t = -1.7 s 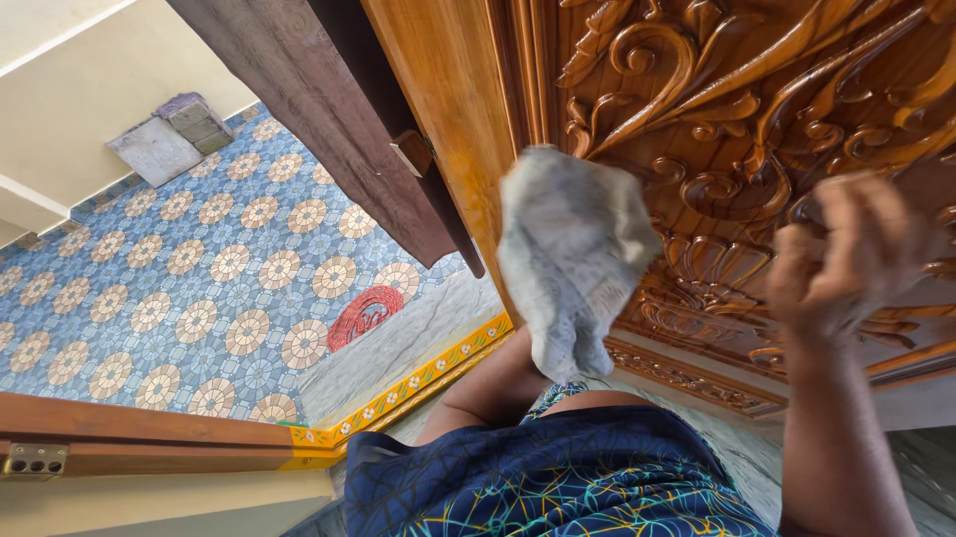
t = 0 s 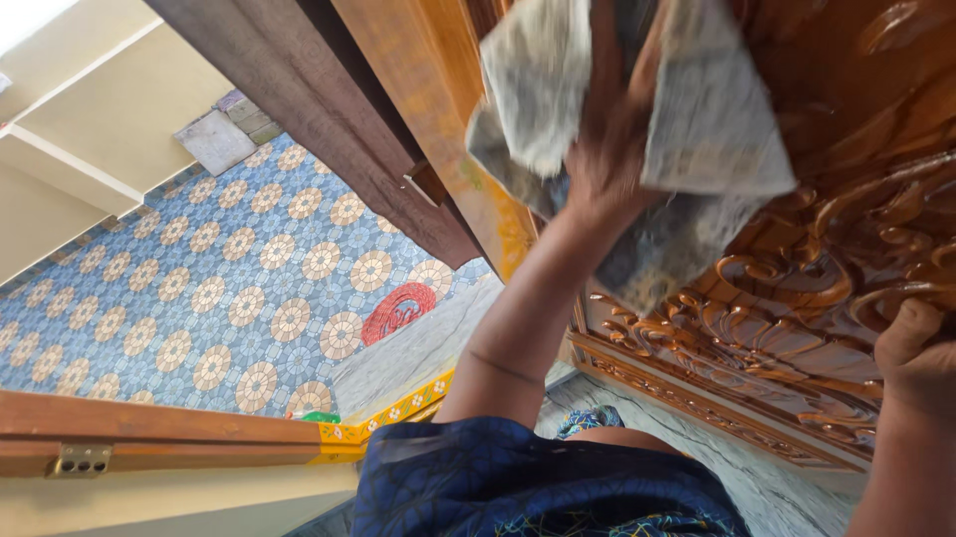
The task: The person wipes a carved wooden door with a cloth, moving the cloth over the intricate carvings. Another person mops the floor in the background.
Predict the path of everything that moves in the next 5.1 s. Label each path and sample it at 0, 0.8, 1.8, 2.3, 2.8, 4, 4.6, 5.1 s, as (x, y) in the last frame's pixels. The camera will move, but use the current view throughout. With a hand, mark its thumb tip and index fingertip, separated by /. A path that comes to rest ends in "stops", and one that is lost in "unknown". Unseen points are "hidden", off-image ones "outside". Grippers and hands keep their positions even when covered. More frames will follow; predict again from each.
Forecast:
grey-white cleaning cloth: (642, 142) (606, 266) (751, 108) (813, 120) (716, 239) (656, 306) (777, 243) outside
left hand: (741, 64)/outside (645, 262)/(648, 238) (842, 72)/(847, 3) (942, 70)/(920, 19) (797, 268)/(810, 201) (701, 290)/(694, 249) unknown
right hand: (901, 311)/(952, 271) (887, 309)/outside (882, 305)/outside (870, 306)/outside (868, 315)/outside (893, 304)/outside (875, 308)/outside (877, 376)/outside

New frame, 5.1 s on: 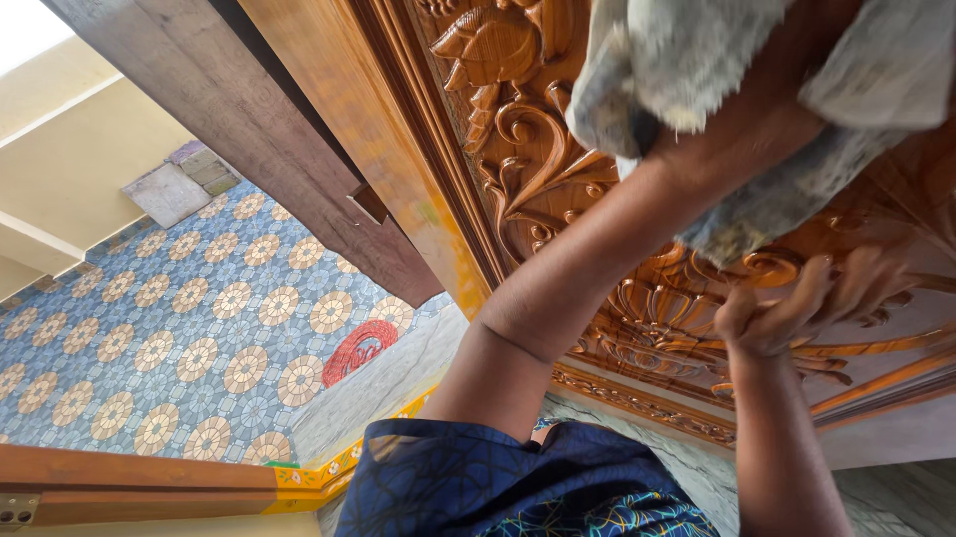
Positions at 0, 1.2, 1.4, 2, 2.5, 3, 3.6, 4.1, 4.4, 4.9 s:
grey-white cleaning cloth: (754, 97) (717, 202) (724, 196) (743, 179) (764, 161) (696, 266) (798, 247) (854, 235) (898, 226) outside
left hand: (863, 48)/outside (619, 275)/(628, 262) (585, 200)/(582, 162) (604, 163)/(572, 114) (604, 169)/(575, 119) (604, 165)/(577, 117) (604, 181)/(578, 139) (599, 181)/(571, 138) (595, 182)/(562, 141) (592, 177)/(557, 135)
right hand: (737, 297)/(804, 258) (642, 202)/(687, 142) unknown

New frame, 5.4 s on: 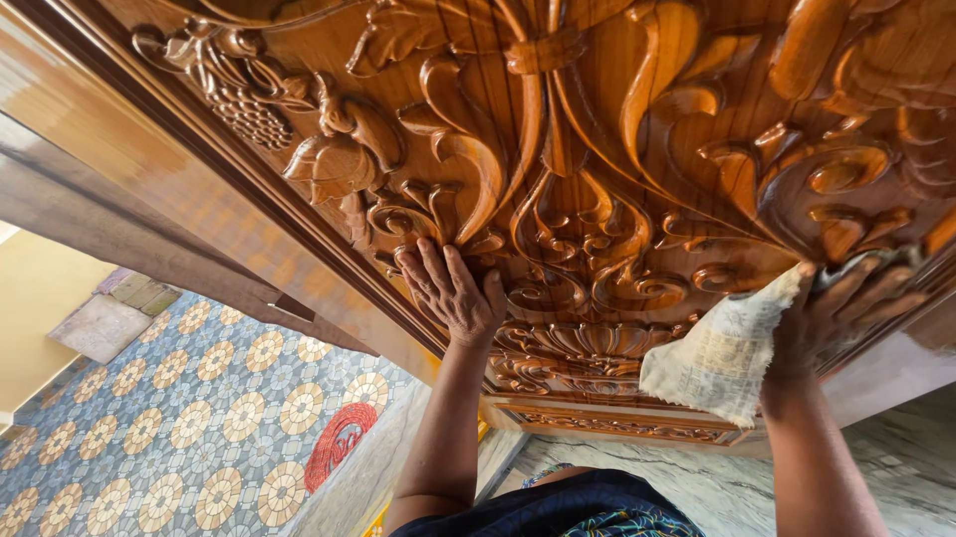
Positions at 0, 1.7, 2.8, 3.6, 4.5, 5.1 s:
grey-white cleaning cloth: (747, 340) (537, 202) (590, 315) (541, 324) (358, 199) (478, 320)
left hand: (491, 267)/(446, 244) (519, 282)/(486, 253) (548, 400)/(554, 378) (567, 324)/(547, 298) (339, 150)/(293, 109) (497, 301)/(479, 289)
right hand: (810, 277)/(870, 262) (555, 128)/(571, 55) (567, 277)/(563, 268) (629, 309)/(668, 271) (640, 328)/(682, 293) (655, 322)/(693, 288)

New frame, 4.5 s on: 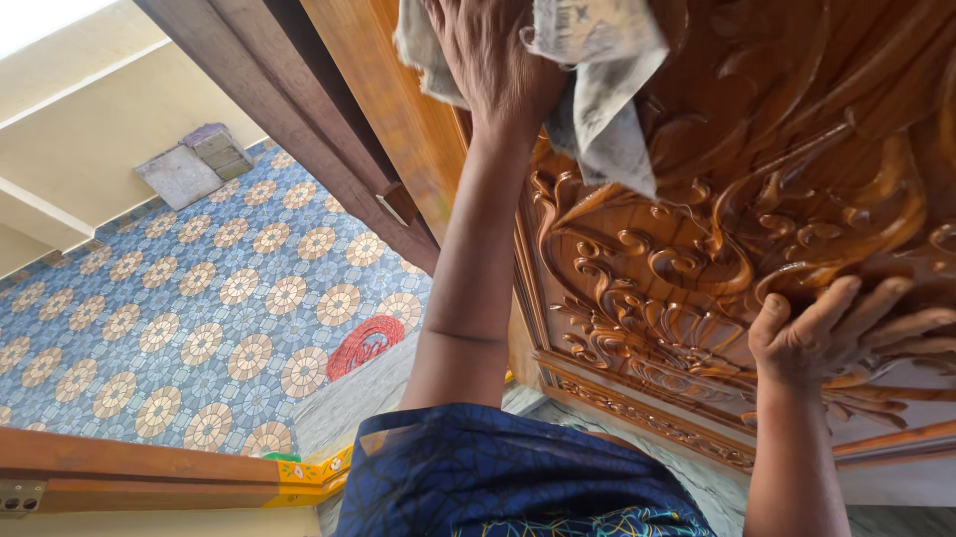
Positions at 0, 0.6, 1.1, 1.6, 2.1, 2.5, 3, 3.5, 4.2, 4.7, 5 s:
grey-white cleaning cloth: (553, 67) (571, 257) (580, 311) (569, 263) (641, 108) (705, 92) (640, 221) (624, 290) (599, 288) (678, 164) (813, 82)
left hand: (564, 1)/outside (597, 244)/(582, 227) (607, 307)/(595, 285) (617, 251)/(595, 218) (716, 93)/(660, 5) (776, 54)/outside (684, 226)/(657, 173) (648, 287)/(624, 246) (627, 299)/(609, 263) (729, 173)/(685, 87) (898, 94)/outside
right hand: (774, 303)/(852, 277) (783, 307)/(853, 281) (780, 301)/(854, 276) (775, 292)/(845, 266) (766, 295)/(828, 268) (773, 302)/(835, 270) (766, 300)/(840, 278) (764, 301)/(832, 276) (776, 290)/(847, 264) (768, 287)/(827, 262) (766, 291)/(823, 261)

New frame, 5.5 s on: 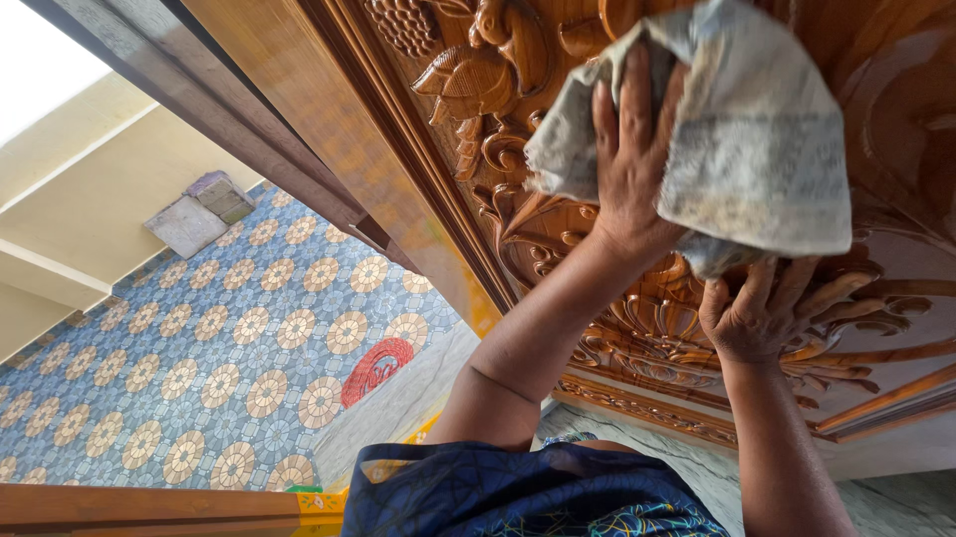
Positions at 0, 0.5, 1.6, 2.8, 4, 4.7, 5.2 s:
grey-white cleaning cloth: (710, 134) (694, 251) (652, 297) (697, 119) (707, 326) (825, 266) outside
left hand: (764, 160)/(692, 52) (709, 270)/(704, 217) (631, 316)/(649, 294) (611, 247)/(595, 213) (602, 251)/(585, 215) stops
right hand: (713, 285)/(767, 251) (673, 269)/(727, 219) (652, 308)/(670, 273) (722, 81)/outside (681, 307)/(715, 290) unknown

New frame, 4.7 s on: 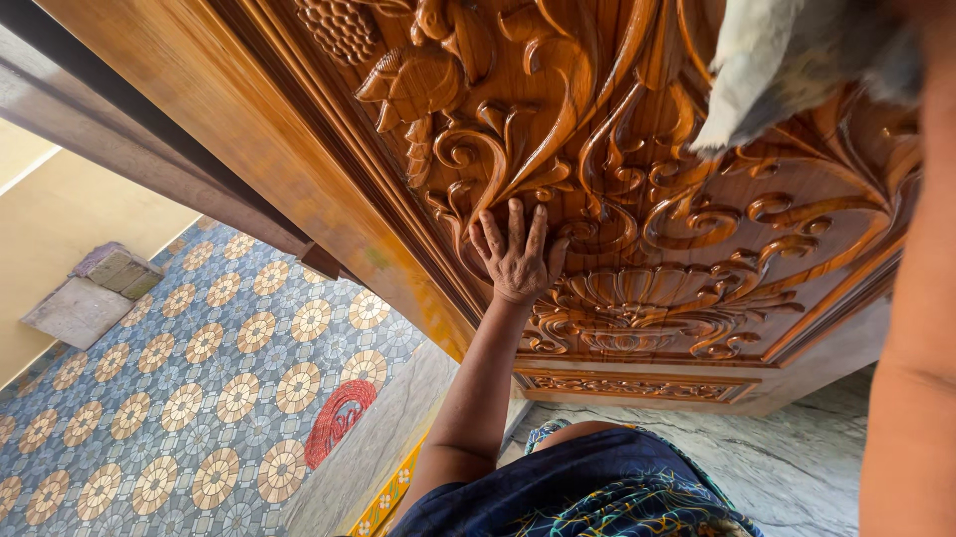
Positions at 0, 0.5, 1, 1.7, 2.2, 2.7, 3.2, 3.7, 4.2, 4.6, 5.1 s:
grey-white cleaning cloth: (761, 212) (859, 130) (819, 242) (708, 299) (751, 131) (606, 116) (619, 193) (601, 274) (576, 292) (547, 277) (495, 193)
left hand: (562, 238)/(540, 207) (560, 240)/(535, 208) (554, 239)/(529, 209) (555, 238)/(533, 207) (562, 238)/(539, 208) (565, 242)/(544, 211) (531, 262)/(517, 228) (607, 340)/(595, 319) (595, 321)/(575, 277) (597, 270)/(541, 239) (574, 160)/(508, 102)

